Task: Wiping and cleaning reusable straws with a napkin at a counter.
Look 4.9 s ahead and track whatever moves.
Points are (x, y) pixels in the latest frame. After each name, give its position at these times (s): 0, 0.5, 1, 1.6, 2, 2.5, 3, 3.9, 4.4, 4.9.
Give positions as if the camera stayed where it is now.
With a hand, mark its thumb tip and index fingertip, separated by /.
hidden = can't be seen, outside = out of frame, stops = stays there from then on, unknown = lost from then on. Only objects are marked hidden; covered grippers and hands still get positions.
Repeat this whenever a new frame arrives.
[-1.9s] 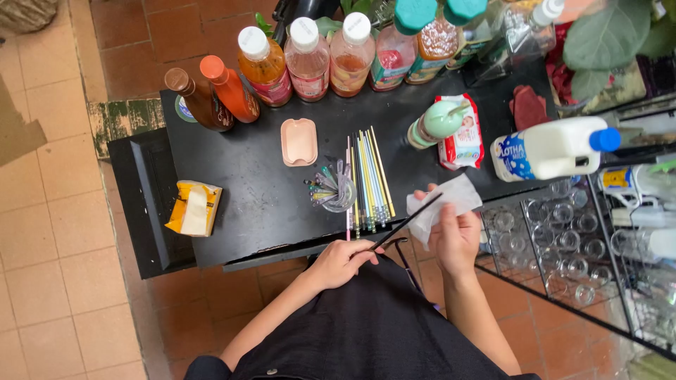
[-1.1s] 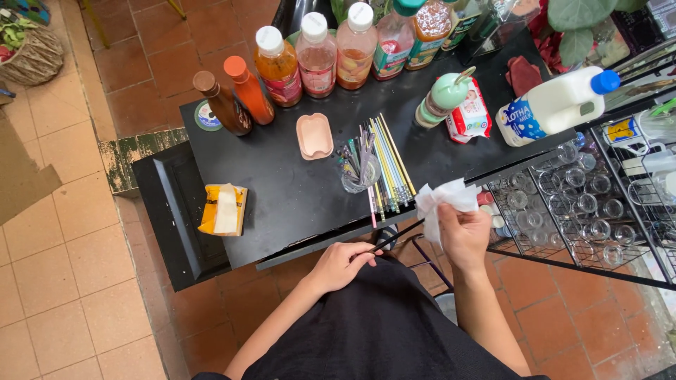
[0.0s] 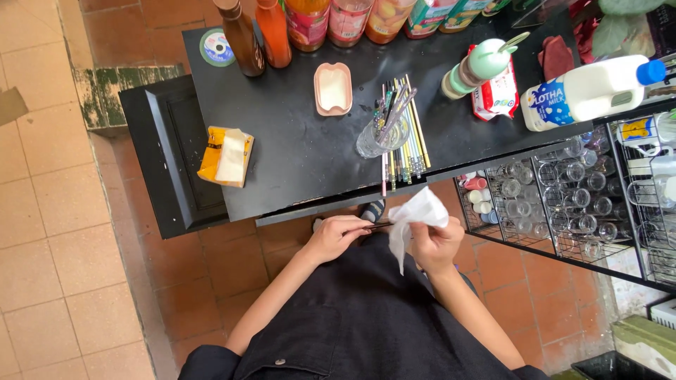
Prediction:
white napkin: (416, 215) (423, 204) (442, 214) (448, 210) (431, 207) (444, 201) (473, 187) (480, 193) (435, 202) (438, 199)
black straw: (393, 223) (398, 214) (401, 223) (403, 231) (406, 216) (411, 213) (420, 209) (419, 213) (411, 206) (406, 208)
left hand: (363, 232)/(369, 223) (358, 236)/(362, 228) (357, 238)/(362, 229) (354, 244)/(361, 238) (360, 239)/(365, 232) (367, 241)/(372, 234) (382, 242)/(386, 236) (377, 240)/(380, 234) (378, 237)/(382, 230) (381, 237)/(384, 230)
right hand: (413, 216)/(409, 212) (418, 209)/(420, 200) (448, 211)/(436, 205) (444, 209)/(431, 205) (424, 211)/(420, 201) (426, 203)/(423, 196) (459, 189)/(462, 181) (464, 183)/(464, 175) (426, 202)/(421, 190) (429, 196)/(426, 186)

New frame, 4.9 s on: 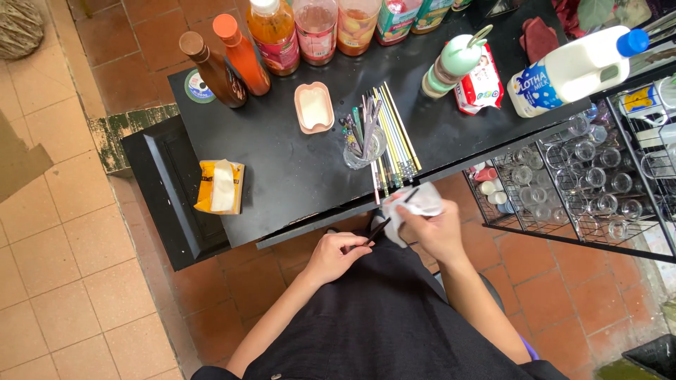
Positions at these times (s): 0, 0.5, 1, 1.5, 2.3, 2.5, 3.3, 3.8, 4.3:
white napkin: (412, 207) (456, 189) (442, 180) (463, 123) (484, 98) (482, 102) (445, 124) (430, 144) (421, 155)
black straw: (390, 218) (410, 208) (426, 186) (441, 145) (444, 148) (433, 154) (397, 172) (393, 172) (406, 171)
left hand: (368, 250)/(371, 243) (379, 229)/(382, 223) (408, 209)/(411, 202) (433, 177)/(434, 170) (425, 183)/(424, 174) (408, 191)/(407, 184) (370, 210)/(374, 201) (360, 205)/(364, 198) (397, 209)/(400, 202)
right hand: (403, 205)/(399, 196) (441, 189)/(436, 180) (435, 184)/(425, 175) (465, 120)/(453, 112) (475, 104)/(466, 101) (471, 110)/(464, 104) (431, 130)/(421, 122) (411, 154)/(403, 145) (414, 162)/(406, 156)

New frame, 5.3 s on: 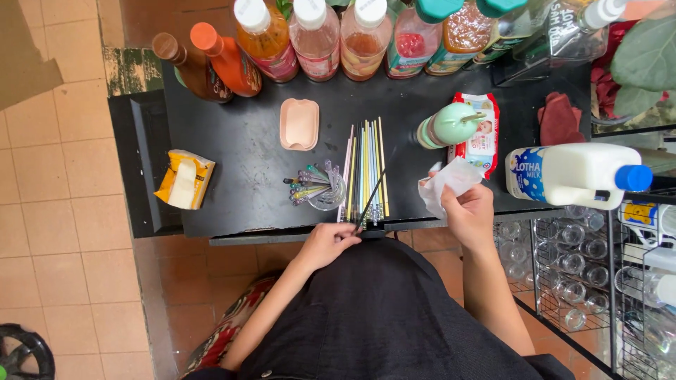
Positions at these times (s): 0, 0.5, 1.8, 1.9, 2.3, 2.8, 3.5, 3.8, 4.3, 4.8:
white napkin: (449, 184) (480, 191) (398, 218) (394, 224) (373, 242) (366, 240) (396, 239) (405, 242) (396, 240) (308, 224)
black straw: (370, 199) (404, 157) (425, 149) stops
black straw: hidden hidden hidden hidden hidden (260, 218) (410, 206) (398, 231) (372, 231) (313, 208)
left hand: (357, 238)/(359, 227) (409, 199)/(406, 190) (314, 200)/(306, 197) (316, 200)/(308, 197) (309, 198)/(302, 196) (247, 223)/(231, 215) (355, 251)/(347, 241) (370, 260)/(366, 247) (345, 254)/(351, 248) (274, 253)/(278, 247)
right hand: (441, 185)/(433, 174) (472, 192)/(465, 181) (397, 202)/(391, 190) (393, 208)/(387, 196) (379, 215)/(377, 206) (388, 202)/(378, 205) (453, 208)/(426, 191) (459, 213)/(402, 211) (431, 222)/(409, 194) (311, 218)/(296, 214)

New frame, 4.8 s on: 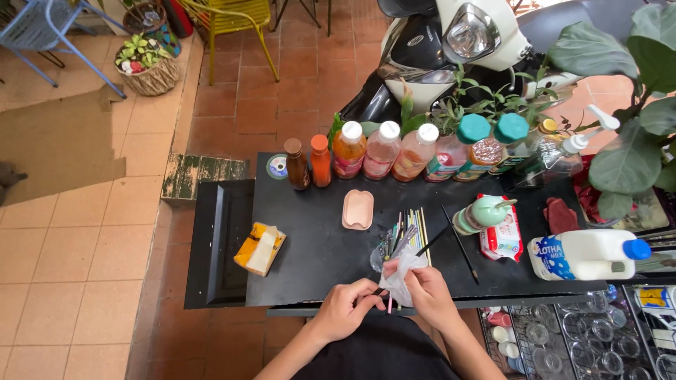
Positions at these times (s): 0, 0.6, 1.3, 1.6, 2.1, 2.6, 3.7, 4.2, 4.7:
white napkin: (401, 275) (396, 279) (315, 281) (315, 282) (326, 268) (321, 263) (337, 266) (323, 266) (341, 265)
black straw: (414, 256) (347, 301) (304, 291) (311, 286) hidden hidden hidden hidden hidden
left hand: (377, 298)/(378, 294) (325, 316)/(330, 307) (308, 290)/(309, 284) (312, 285)/(313, 280) (312, 283)/(313, 279) (313, 283)/(316, 278) (323, 280)/(325, 278) stops
right hand: (406, 270)/(390, 268) (398, 276)/(389, 272) (309, 299)/(297, 289) (317, 294)/(305, 284) (315, 286)/(309, 279) (311, 283)/(305, 274) (319, 285)/(317, 274) (323, 279)/(316, 269) (327, 282)/(320, 273)

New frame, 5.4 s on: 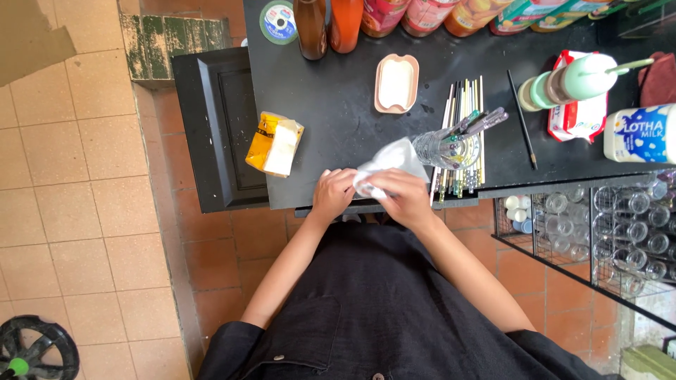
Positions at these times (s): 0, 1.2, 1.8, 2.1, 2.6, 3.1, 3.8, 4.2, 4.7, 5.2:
white napkin: (389, 165) (370, 170) (373, 168) (369, 179) (373, 176) (375, 176) (374, 177) (381, 176) (377, 180) (378, 173)
right hand: (368, 188)/(367, 181) (363, 187)/(360, 178) (360, 188)/(357, 181) (361, 194)/(359, 189) (361, 196)/(354, 190) (355, 209)/(356, 201) (362, 202)/(360, 193) (365, 196)/(361, 189) (365, 203)/(363, 194) (364, 195)/(358, 187)

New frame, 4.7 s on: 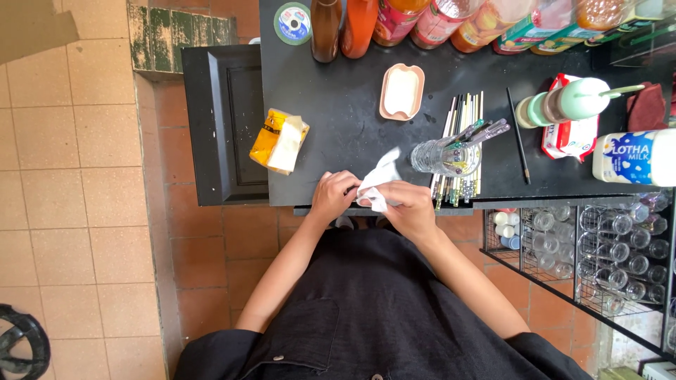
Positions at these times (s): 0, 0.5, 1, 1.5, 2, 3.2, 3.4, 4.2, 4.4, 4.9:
white napkin: (378, 178) (377, 174) (385, 179) (372, 164) (388, 162) (599, 228) (598, 217) (578, 164) (564, 160) (559, 154)
black straw: hidden hidden hidden hidden hidden (513, 174) (540, 144) (565, 112) stops
left hand: (357, 188)/(358, 185) (358, 189)/(353, 185) (358, 185)/(358, 183) (353, 187)/(350, 183) (356, 186)/(359, 181) (496, 224)/(491, 220) (520, 196)/(514, 186) (519, 190)/(514, 189) (499, 172)/(478, 169) (463, 194)/(449, 191)
right hand: (364, 200)/(363, 191) (362, 195)/(357, 186) (365, 200)/(366, 192) (366, 194)/(358, 184) (365, 192)/(365, 186) (664, 226)/(640, 211) (649, 215)/(629, 203) (582, 164)/(565, 159) (569, 160)/(550, 158) (579, 139)/(553, 140)

